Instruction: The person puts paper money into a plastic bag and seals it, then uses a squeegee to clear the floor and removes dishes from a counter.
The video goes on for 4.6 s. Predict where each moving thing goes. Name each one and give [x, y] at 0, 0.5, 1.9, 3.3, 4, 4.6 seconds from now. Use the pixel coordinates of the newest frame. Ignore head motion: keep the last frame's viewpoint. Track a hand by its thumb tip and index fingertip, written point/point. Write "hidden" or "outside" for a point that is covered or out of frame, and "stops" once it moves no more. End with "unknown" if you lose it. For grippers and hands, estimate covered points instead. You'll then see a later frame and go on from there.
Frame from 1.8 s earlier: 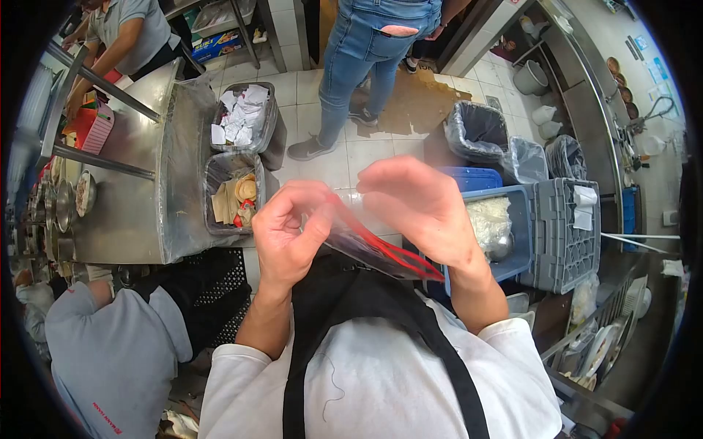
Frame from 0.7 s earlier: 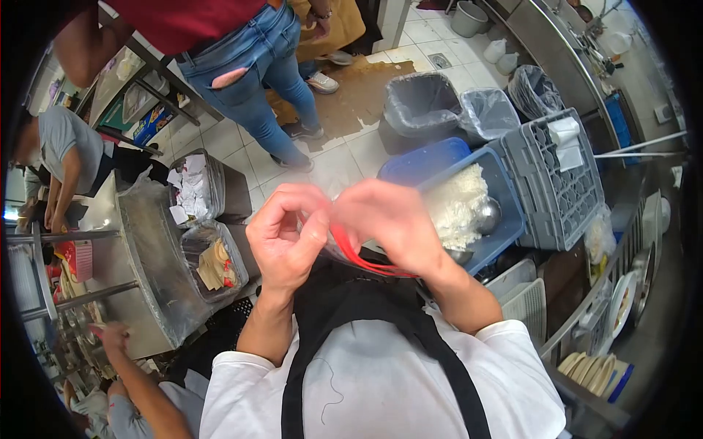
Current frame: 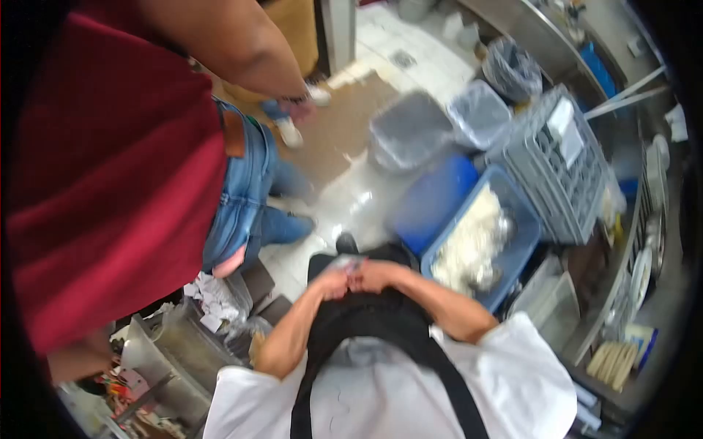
clear plastic money pouch with red zipper: [349, 267] [349, 243] outside outside outside outside
left hand: [354, 271]/[355, 282] [347, 254]/[347, 260] outside outside outside outside
right hand: [352, 288]/[351, 285] [358, 259]/[346, 258] outside outside outside outside

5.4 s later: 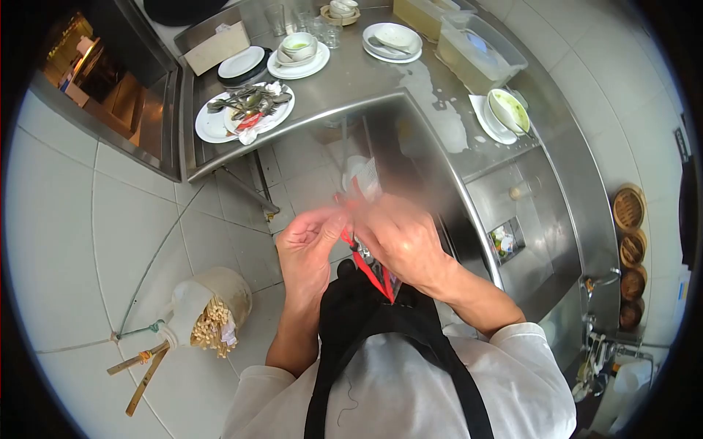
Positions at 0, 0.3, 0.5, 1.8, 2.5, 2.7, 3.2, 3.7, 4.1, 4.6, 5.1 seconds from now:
clear plastic money pouch with red zipper: [370, 258] [371, 242] [388, 233] [406, 226] [402, 230] [401, 228] [400, 223] [400, 226] [405, 223] [411, 211] [405, 225]
left hand: [339, 221]/[338, 211] [343, 201]/[340, 191] [343, 196]/[341, 185] [356, 190]/[354, 181] [357, 192]/[357, 184] [358, 192]/[358, 183] [358, 191]/[357, 180] [358, 191]/[357, 183] [357, 189]/[359, 177] [375, 189]/[372, 164] [367, 200]/[369, 187]
right hand: [360, 227]/[370, 221] [358, 201]/[368, 196] [362, 187]/[366, 186] [384, 190]/[389, 185] [381, 191]/[396, 187] [382, 191]/[395, 186] [388, 187]/[387, 174] [389, 194]/[388, 182] [389, 184]/[386, 175] [394, 183]/[387, 184] [402, 197]/[392, 177]

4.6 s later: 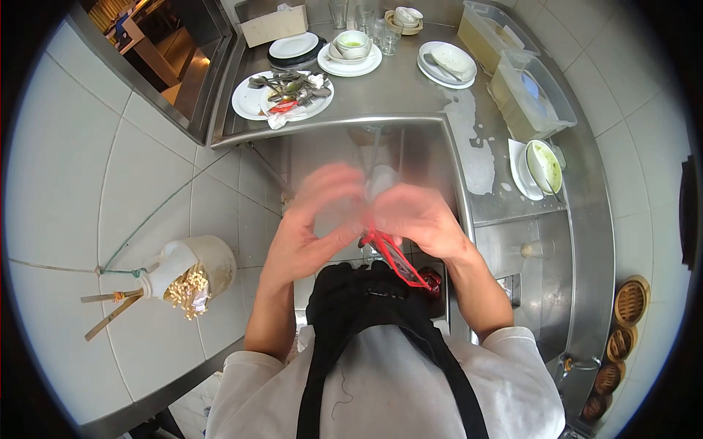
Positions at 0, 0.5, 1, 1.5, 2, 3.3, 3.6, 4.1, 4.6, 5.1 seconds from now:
clear plastic money pouch with red zipper: [389, 251] [376, 264] [372, 264] [371, 262] [367, 265] [365, 272] [363, 267] stops
left hand: [360, 219]/[363, 194] [348, 228]/[355, 215] [349, 226]/[354, 217] [351, 227]/[356, 219] [352, 225]/[353, 220] [350, 229]/[348, 229] [350, 230]/[348, 230] [348, 229]/[350, 231] stops
right hand: [380, 218]/[374, 216] [377, 238]/[375, 214] [373, 226]/[365, 213] [370, 224]/[370, 216] [371, 226]/[374, 215] [372, 233]/[371, 223] [373, 234]/[371, 222] [371, 235]/[369, 223] [369, 235]/[365, 224] [373, 238]/[366, 229]

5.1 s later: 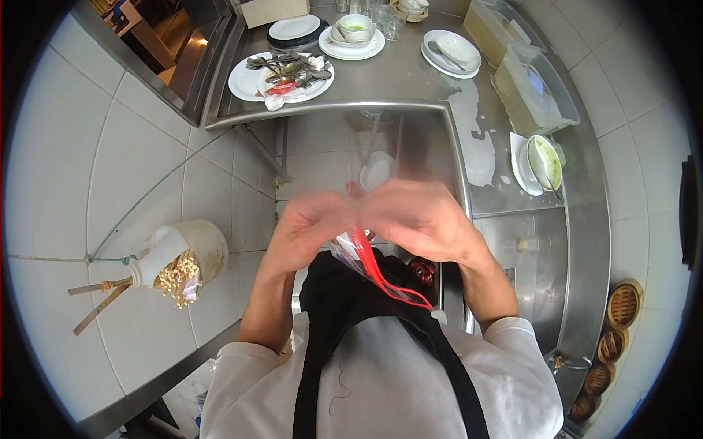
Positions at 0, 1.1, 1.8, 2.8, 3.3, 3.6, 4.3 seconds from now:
clear plastic money pouch with red zipper: [365, 256] [367, 231] [367, 257] [362, 258] [362, 252] [358, 248] [359, 241]
left hand: [349, 214]/[353, 223] [353, 216]/[355, 209] [354, 221]/[358, 217] [356, 224]/[361, 222] [348, 218]/[349, 214] [351, 219]/[339, 200] [354, 218]/[339, 197]

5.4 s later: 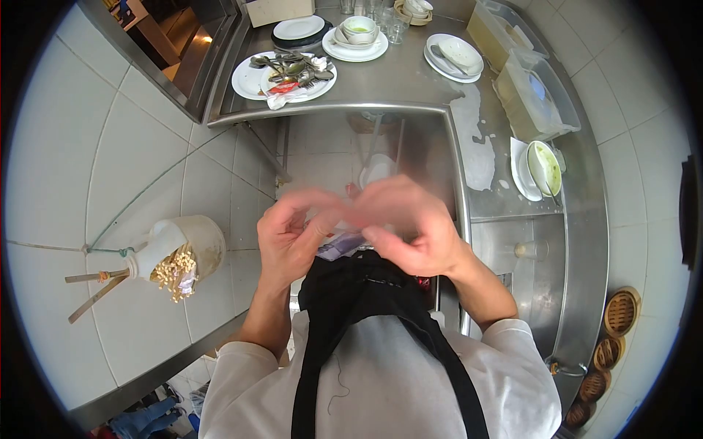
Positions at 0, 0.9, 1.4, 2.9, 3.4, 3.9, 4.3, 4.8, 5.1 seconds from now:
clear plastic money pouch with red zipper: [346, 239] [368, 241] [381, 265] [377, 266] [373, 267] stops
left hand: [336, 215]/[328, 198] [346, 223]/[337, 203] [351, 232]/[337, 210] [333, 223]/[333, 216] [322, 223]/[325, 217] [320, 223]/[324, 219] [318, 221]/[325, 216] [317, 221]/[325, 216] [322, 226]/[325, 218]
right hand: [371, 226]/[375, 206] [362, 221]/[358, 214] [365, 222]/[362, 222] [353, 211]/[348, 208] [348, 219]/[342, 216] [345, 225]/[343, 219] stops

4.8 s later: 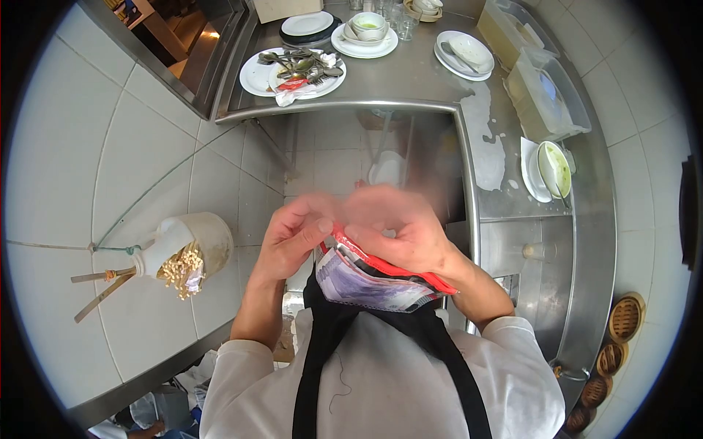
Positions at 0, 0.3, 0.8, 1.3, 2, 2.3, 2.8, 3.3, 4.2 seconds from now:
left hand: [325, 223]/[333, 218] [331, 229]/[333, 220] [333, 233]/[333, 227] [333, 232]/[337, 225] [333, 237]/[335, 231] [336, 233]/[339, 226] [335, 236]/[338, 229] [328, 242]/[332, 235] [344, 261]/[345, 239]
right hand: [355, 232]/[350, 215] [356, 231]/[349, 219] [352, 233]/[349, 222] [354, 234]/[353, 226] [355, 238]/[352, 236] [358, 235]/[355, 231] [352, 244]/[353, 231] [353, 239]/[349, 240] [359, 247]/[360, 242]

